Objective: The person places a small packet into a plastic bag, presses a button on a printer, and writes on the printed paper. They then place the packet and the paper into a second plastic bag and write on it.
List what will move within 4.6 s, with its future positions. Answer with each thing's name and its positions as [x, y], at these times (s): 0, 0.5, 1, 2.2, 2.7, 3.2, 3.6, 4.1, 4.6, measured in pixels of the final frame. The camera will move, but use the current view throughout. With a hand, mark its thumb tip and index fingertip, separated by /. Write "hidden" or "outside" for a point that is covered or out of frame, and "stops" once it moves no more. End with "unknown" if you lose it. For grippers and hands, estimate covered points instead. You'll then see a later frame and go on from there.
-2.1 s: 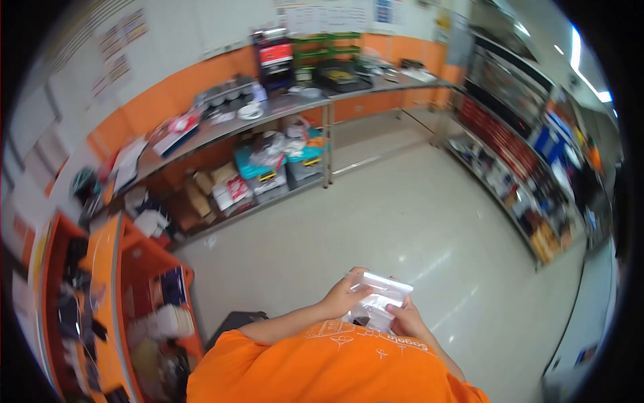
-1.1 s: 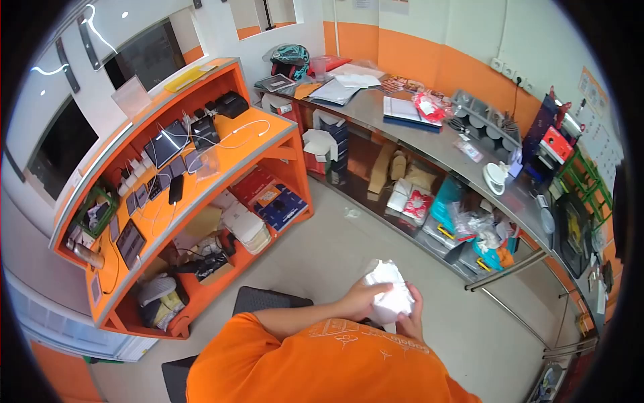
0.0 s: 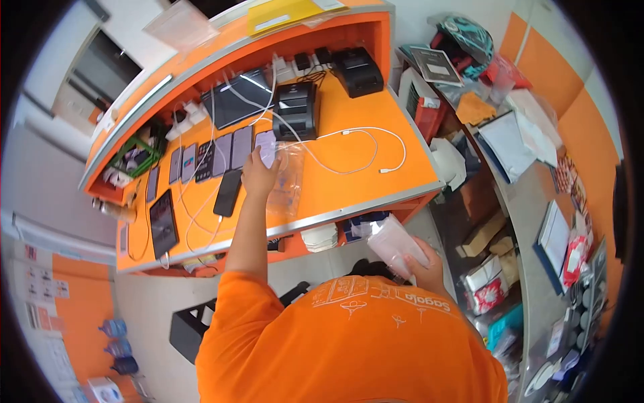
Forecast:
small packet of clear plastic sleeves: [397, 247] [447, 214] [574, 240] [570, 263] [564, 253] [562, 256] [561, 260] [561, 254] [548, 258]
clear plastic bag with blue print: [285, 179] [306, 177] [531, 204] [539, 200] [540, 213] [555, 205] [556, 217] [550, 215] [535, 214]
left hand: [279, 161]/[257, 146] [301, 143]/[305, 133] [550, 178]/[552, 177] [542, 230]/[541, 227] [550, 238]/[548, 238] [558, 244]/[558, 242] [559, 253]/[559, 251] [543, 240]/[558, 233] [536, 243]/[545, 241]
right hand: [405, 259]/[407, 240] [453, 230]/[459, 213] [571, 259]/[583, 243] [571, 273]/[573, 266] [558, 269]/[570, 259] [554, 272]/[564, 262] [560, 270]/[565, 262] [555, 275]/[564, 263] [543, 277]/[548, 267]

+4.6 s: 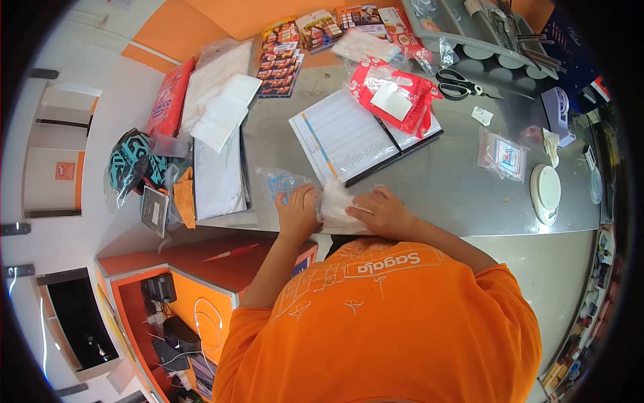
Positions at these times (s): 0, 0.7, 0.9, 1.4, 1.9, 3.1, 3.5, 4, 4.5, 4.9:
small packet of clear plastic sleeves: [338, 206] [336, 209] [334, 213] [337, 205] [334, 201] [326, 202] [305, 201] [289, 183] [299, 165] [253, 154]
clear plastic bag with blue print: [284, 187] [283, 192] [282, 193] [280, 198] [283, 199] [267, 158] [267, 186] [276, 178] [296, 164] [255, 154]
left hand: [316, 208]/[316, 196] [317, 206]/[320, 194] [319, 208]/[317, 195] [326, 218]/[314, 198] [328, 214]/[303, 205] [288, 190]/[290, 180] [272, 206]/[285, 193] [272, 197]/[286, 180] [294, 216]/[314, 202] [225, 295]/[230, 283]
right hand: [364, 220]/[352, 211] [351, 216]/[335, 201] [351, 221]/[338, 211] [360, 204]/[342, 194] [353, 207]/[340, 192] [314, 206]/[319, 186] [308, 208]/[308, 201] [316, 204]/[314, 187] [301, 153]/[296, 151] [221, 131]/[219, 132]

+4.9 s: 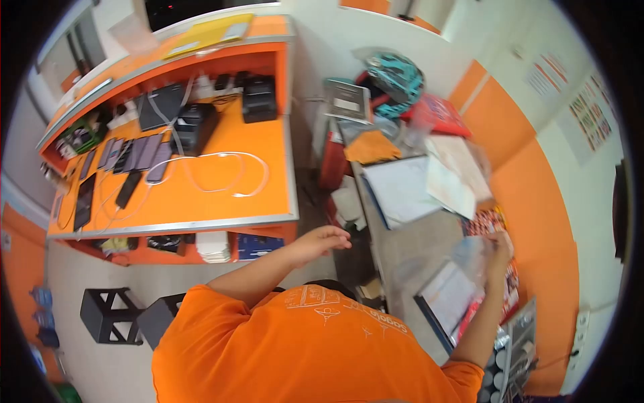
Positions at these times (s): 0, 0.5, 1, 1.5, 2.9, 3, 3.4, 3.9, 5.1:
small packet of clear plastic sleeves: [469, 260] [428, 240] stops
clear plastic bag with blue print: [467, 260] [429, 245] stops
black receipt printer: [194, 129] [194, 129] [212, 120] stops
white slip of receipt paper: hidden hidden hidden hidden [206, 106] [204, 105] [168, 211] [204, 194] [450, 333]
left hand: [343, 238]/[347, 237] [173, 162]/[163, 152] [199, 146]/[193, 140] [165, 214]/[157, 201] [166, 208]/[165, 204] [166, 208]/[165, 204] [150, 201]/[166, 198] [205, 196]/[202, 192] [447, 331]/[457, 324]
right hand: [488, 240]/[488, 239] [461, 269]/[466, 262] [262, 178]/[265, 174] [226, 149]/[219, 137] [211, 109]/[219, 107] [208, 110]/[215, 108] [172, 205]/[173, 205] [224, 214]/[224, 210] [453, 329]/[456, 330]

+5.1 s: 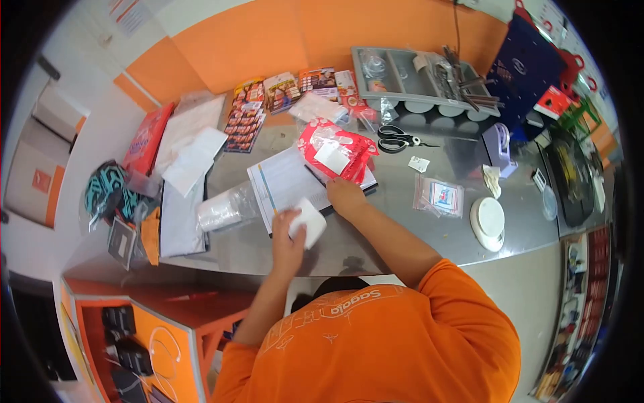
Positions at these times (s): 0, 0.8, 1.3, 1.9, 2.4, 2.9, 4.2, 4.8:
small packet of clear plastic sleeves: [221, 212] [221, 212] [221, 212] [218, 210] [222, 216] [228, 238] [386, 227] [382, 230]
clear plastic bag with blue print: [228, 210] [228, 210] [228, 210] [226, 207] [229, 214] [230, 231] [394, 217] [386, 223]
white slip of receipt paper: [308, 222] [294, 211] [294, 212] [238, 214] [222, 205] [223, 227] [383, 234] [377, 224]
black pen: [317, 176] [312, 196] [312, 195] [327, 185] stops
left hand: [303, 227]/[298, 211] [303, 216]/[291, 198] [304, 219]/[291, 199] [240, 222]/[211, 203] [215, 205]/[214, 176] [222, 239]/[213, 227] [380, 239]/[383, 223] [378, 239]/[379, 215]
right hand: [330, 193]/[333, 187] [290, 195]/[300, 199] [292, 194]/[301, 198] [323, 180]/[331, 166] [388, 223]/[391, 217] [519, 162]/[517, 164] [453, 214]/[446, 195] [402, 212]/[403, 198]

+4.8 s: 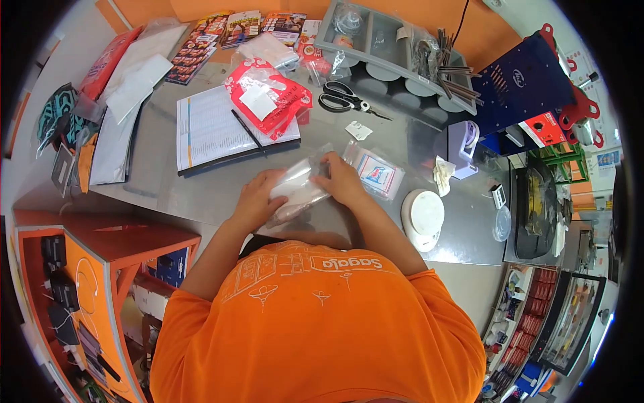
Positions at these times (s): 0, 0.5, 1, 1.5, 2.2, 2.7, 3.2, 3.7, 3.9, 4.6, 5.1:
small packet of clear plastic sleeves: [296, 191] [311, 162] [398, 42] [389, 43] [389, 43] hidden hidden hidden hidden hidden hidden
clear plastic bag with blue print: [303, 184] [317, 151] [399, 36] [389, 42] [389, 42] hidden hidden hidden hidden hidden hidden
white slip of receipt paper: [291, 183] [311, 182] [402, 43] [389, 43] [389, 43] hidden hidden hidden hidden hidden hidden
pinkish pack of plastic bags with blue print: [267, 51] [267, 51] [267, 51] [267, 51] [250, 1] [335, 370] outside outside outside outside outside
left hand: [283, 200]/[289, 174] [307, 185]/[293, 156] [255, 183]/[246, 162] [269, 85]/[266, 73] [302, 11]/[309, 13] [334, 356]/[339, 353] outside outside outside outside outside
right hand: [319, 177]/[326, 162] [331, 194]/[328, 175] [408, 43]/[421, 46] [331, 197]/[327, 191] [323, 317]/[331, 311] [301, 376]/[323, 371] outside outside outside outside outside

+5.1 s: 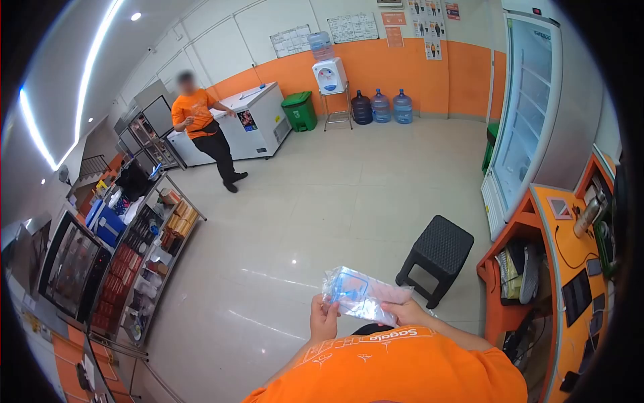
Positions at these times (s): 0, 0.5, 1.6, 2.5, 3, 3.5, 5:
pinkish pack of plastic bags with blue print: [366, 296] [414, 247] [415, 171] [504, 167] [521, 171] [535, 178] [535, 178]
left hand: [336, 302]/[329, 299] [386, 261]/[385, 247] [401, 190]/[410, 187] [493, 194]/[491, 196] [510, 188]/[511, 189] [524, 199]/[524, 203] [528, 190]/[522, 192]
right hand: [381, 306]/[374, 297] [423, 269]/[419, 265] [413, 183]/[417, 176] [501, 201]/[503, 199] [517, 189]/[514, 188] [532, 199]/[534, 202] [530, 197]/[531, 198]

